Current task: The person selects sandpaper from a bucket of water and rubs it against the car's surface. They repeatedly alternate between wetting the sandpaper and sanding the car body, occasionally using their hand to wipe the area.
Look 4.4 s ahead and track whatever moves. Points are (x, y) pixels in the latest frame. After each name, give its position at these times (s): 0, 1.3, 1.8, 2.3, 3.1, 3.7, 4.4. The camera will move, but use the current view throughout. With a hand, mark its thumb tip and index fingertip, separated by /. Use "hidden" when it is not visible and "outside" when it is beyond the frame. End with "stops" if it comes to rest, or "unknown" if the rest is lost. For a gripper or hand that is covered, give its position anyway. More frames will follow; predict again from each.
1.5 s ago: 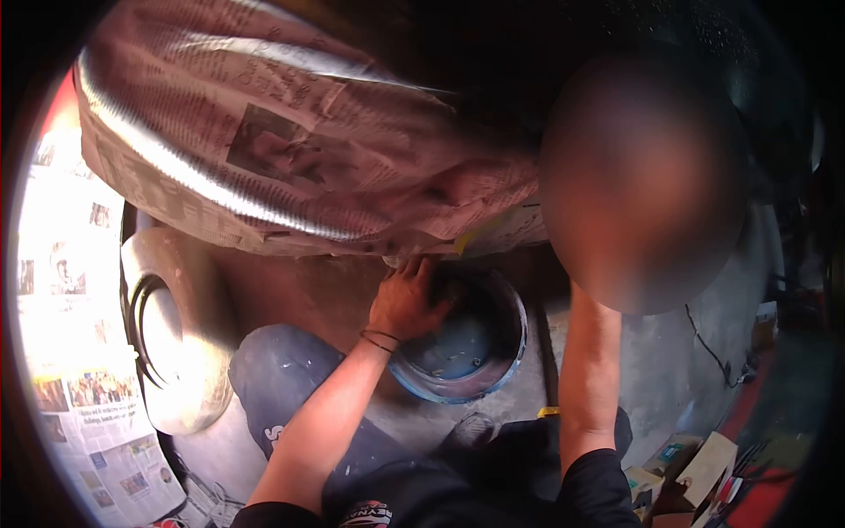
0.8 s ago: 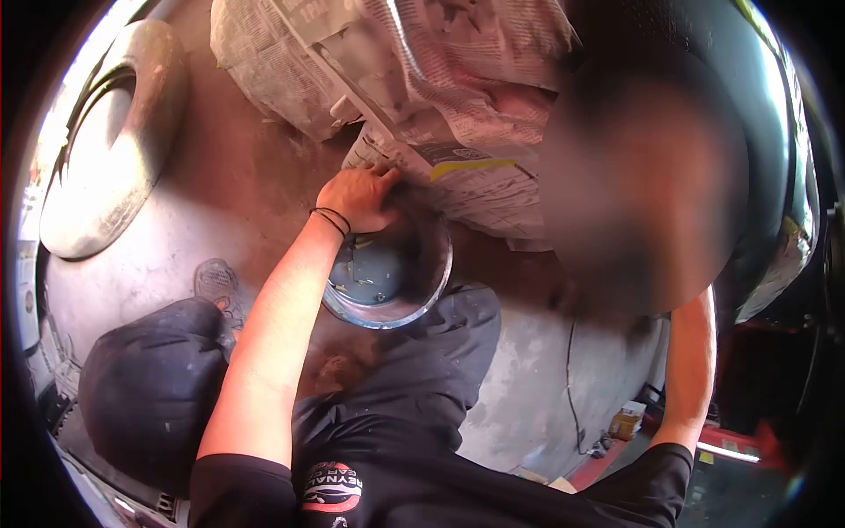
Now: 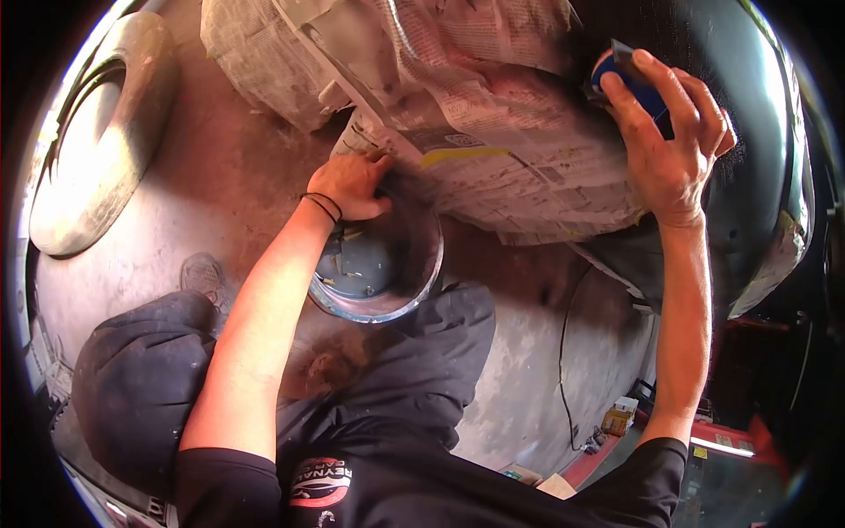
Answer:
blue layered sanding block: (634, 90) (633, 112) (634, 112) (622, 110) (629, 111) (624, 100) (656, 119)
dark gray sandpaper sheet: (621, 55) (618, 80) (615, 80) (611, 85) (617, 81) hidden hidden
right hand: (617, 118)/(602, 93) (627, 132)/(606, 106) (632, 129)/(610, 100) (618, 123)/(596, 99) (631, 135)/(604, 106) (616, 130)/(613, 108) (633, 154)/(637, 145)

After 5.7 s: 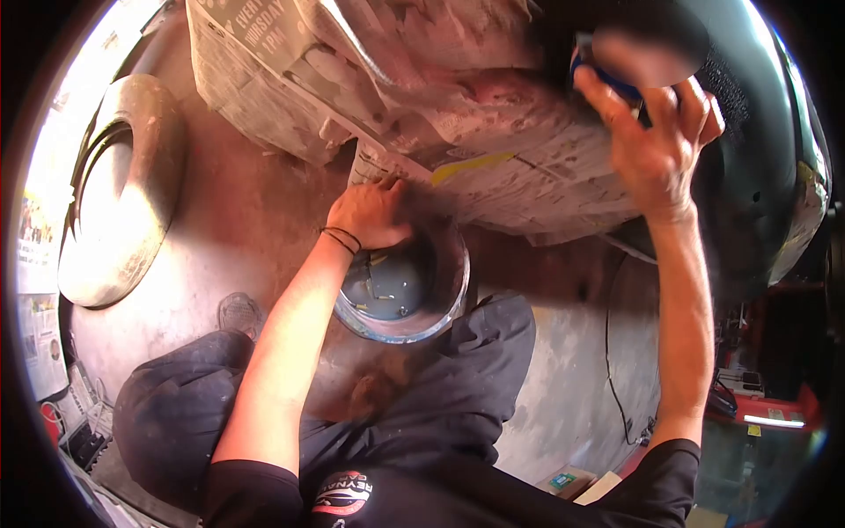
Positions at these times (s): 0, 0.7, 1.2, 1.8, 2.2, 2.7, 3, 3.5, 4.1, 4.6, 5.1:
blue layered sanding block: (610, 77) (609, 83) (626, 96) (604, 61) (612, 87) (597, 77) (606, 81) (545, 207) (654, 196) (636, 86) (636, 92)
dark gray sandpaper sheet: hidden hidden hidden hidden hidden hidden hidden (549, 218) (652, 198) hidden hidden
left hand: (404, 228)/(398, 187) (406, 229)/(400, 187) (407, 227)/(401, 189) (407, 228)/(400, 187) (408, 228)/(400, 187) (407, 228)/(401, 187) (410, 229)/(404, 188) (439, 219)/(442, 189) (642, 257)/(661, 141) (602, 65)/(636, 106) (601, 83)/(633, 116)
right hand: (608, 108)/(579, 83) (612, 110)/(588, 88) (621, 114)/(597, 94) (616, 101)/(580, 73) (607, 109)/(580, 85) (608, 102)/(578, 81) (626, 116)/(601, 94) (549, 231)/(551, 207) (509, 214)/(503, 224) (490, 269)/(490, 262) (476, 265)/(477, 262)

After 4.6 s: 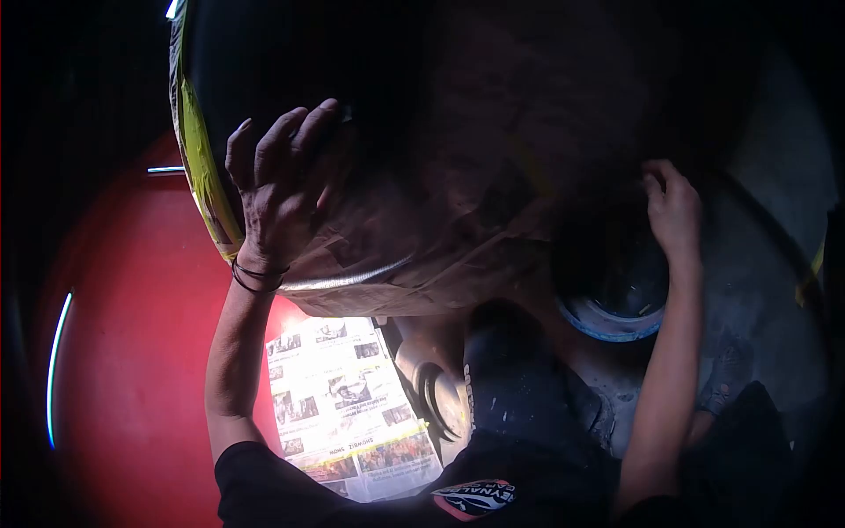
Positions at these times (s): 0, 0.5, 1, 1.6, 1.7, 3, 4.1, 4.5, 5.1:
blue layered sanding block: (337, 132) (335, 145) (344, 135) (355, 122) (365, 80) hidden hidden hidden hidden
left hand: (340, 162)/(349, 128) (349, 167)/(352, 140) (362, 103)/(368, 68) (362, 144)/(369, 110) (367, 120)/(373, 82) (357, 166)/(364, 139) (362, 99)/(380, 73) (357, 125)/(375, 102) (361, 167)/(368, 141)

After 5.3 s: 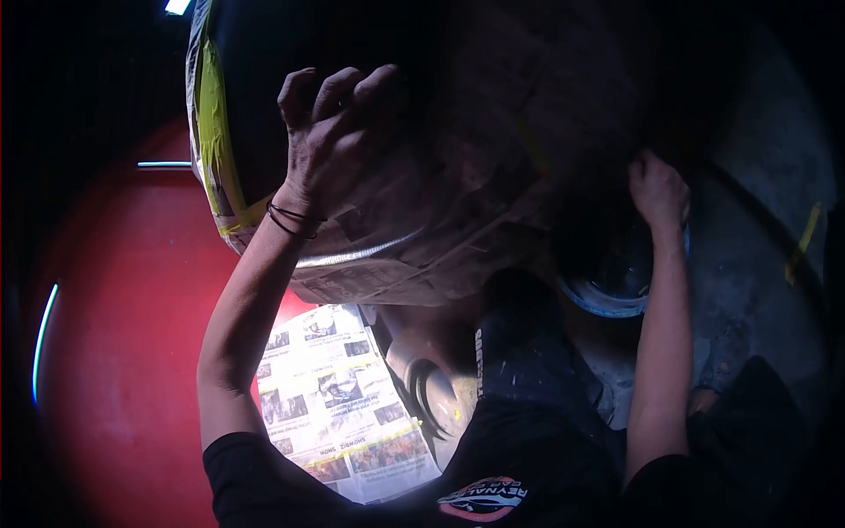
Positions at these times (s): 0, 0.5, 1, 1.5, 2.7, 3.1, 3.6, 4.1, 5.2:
left hand: (391, 121)/(401, 94) (394, 109)/(403, 81) (394, 110)/(405, 83) (396, 116)/(409, 88) (405, 52)/(423, 34) (429, 67)/(418, 51) (433, 134)/(428, 113) (550, 227)/(552, 211) (560, 228)/(556, 219)
right hand: (637, 160)/(641, 160) (639, 162)/(642, 164) (637, 160)/(641, 161) (636, 161)/(641, 161) (638, 161)/(644, 163) (638, 162)/(642, 164) (640, 163)/(643, 166) (617, 185)/(616, 178) (584, 198)/(581, 209)

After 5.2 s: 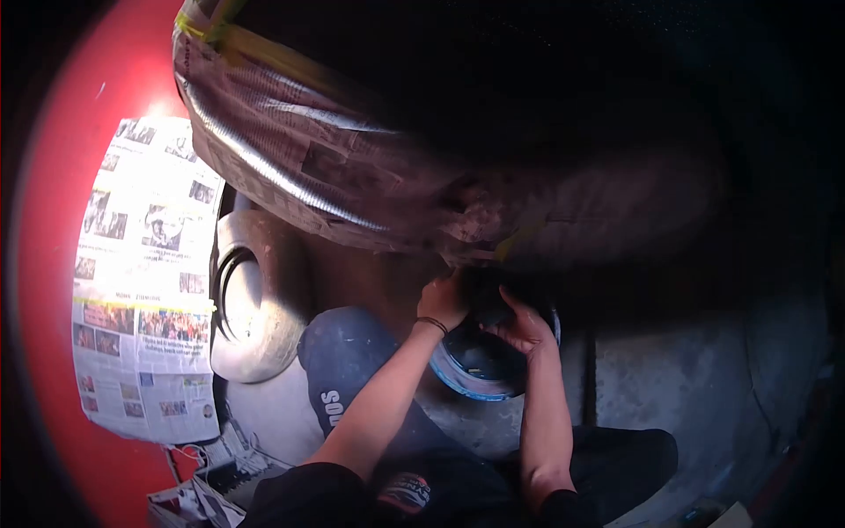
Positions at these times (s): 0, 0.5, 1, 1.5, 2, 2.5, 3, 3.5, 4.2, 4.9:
blue layered sanding block: hidden hidden hidden (480, 330) (459, 300) (447, 296) (450, 301) (478, 296) (506, 290) (507, 362)
yellow-backed sandpaper sheet: hidden hidden hidden hidden (456, 313) (440, 305) (445, 314) (466, 305) (506, 290) (506, 363)
left hand: (465, 286)/(467, 274) (431, 322)/(428, 311) (434, 314)/(431, 321) (441, 317)/(467, 329) (437, 320)/(451, 291) (433, 308)/(445, 270) (416, 312)/(446, 281) (489, 321)/(487, 287) (508, 326)/(488, 275) (445, 284)/(447, 293)
right hand: (503, 288)/(490, 285) (502, 362)/(497, 346) (503, 359)/(502, 344) (498, 345)/(473, 326) (471, 316)/(466, 296) (454, 313)/(454, 284) (455, 317)/(455, 283) (472, 325)/(487, 282) (508, 307)/(504, 284) (508, 363)/(495, 346)

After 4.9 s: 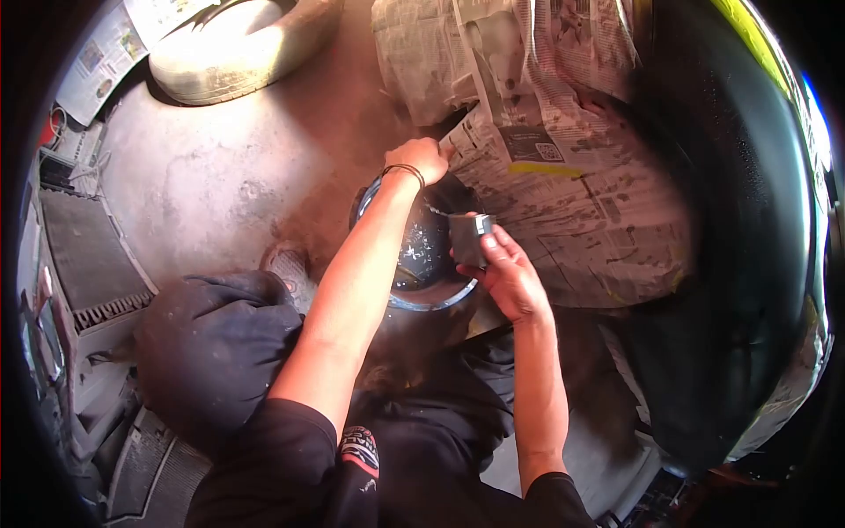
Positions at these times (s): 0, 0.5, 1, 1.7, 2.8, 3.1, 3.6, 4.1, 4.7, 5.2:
blue layered sanding block: (471, 240) (664, 169) (677, 117) (679, 138) (670, 124) (676, 112) (670, 117) (665, 134) (685, 150) (677, 143)
yellow-backed sandpaper sheet: (469, 240) (677, 153) (664, 98) (672, 122) (657, 106) (664, 92) (657, 101) (656, 118) (677, 132) (664, 125)
left hand: (452, 149)/(434, 160) (474, 180)/(454, 178) stops
right hand: (481, 238)/(467, 221) (656, 191)/(665, 156) (677, 139)/(656, 109) (674, 157)/(665, 128) (672, 147)/(652, 118) (671, 134)/(654, 105) (666, 137)/(652, 111) (662, 143)/(648, 118) (678, 160)/(666, 134) (687, 168)/(665, 137)

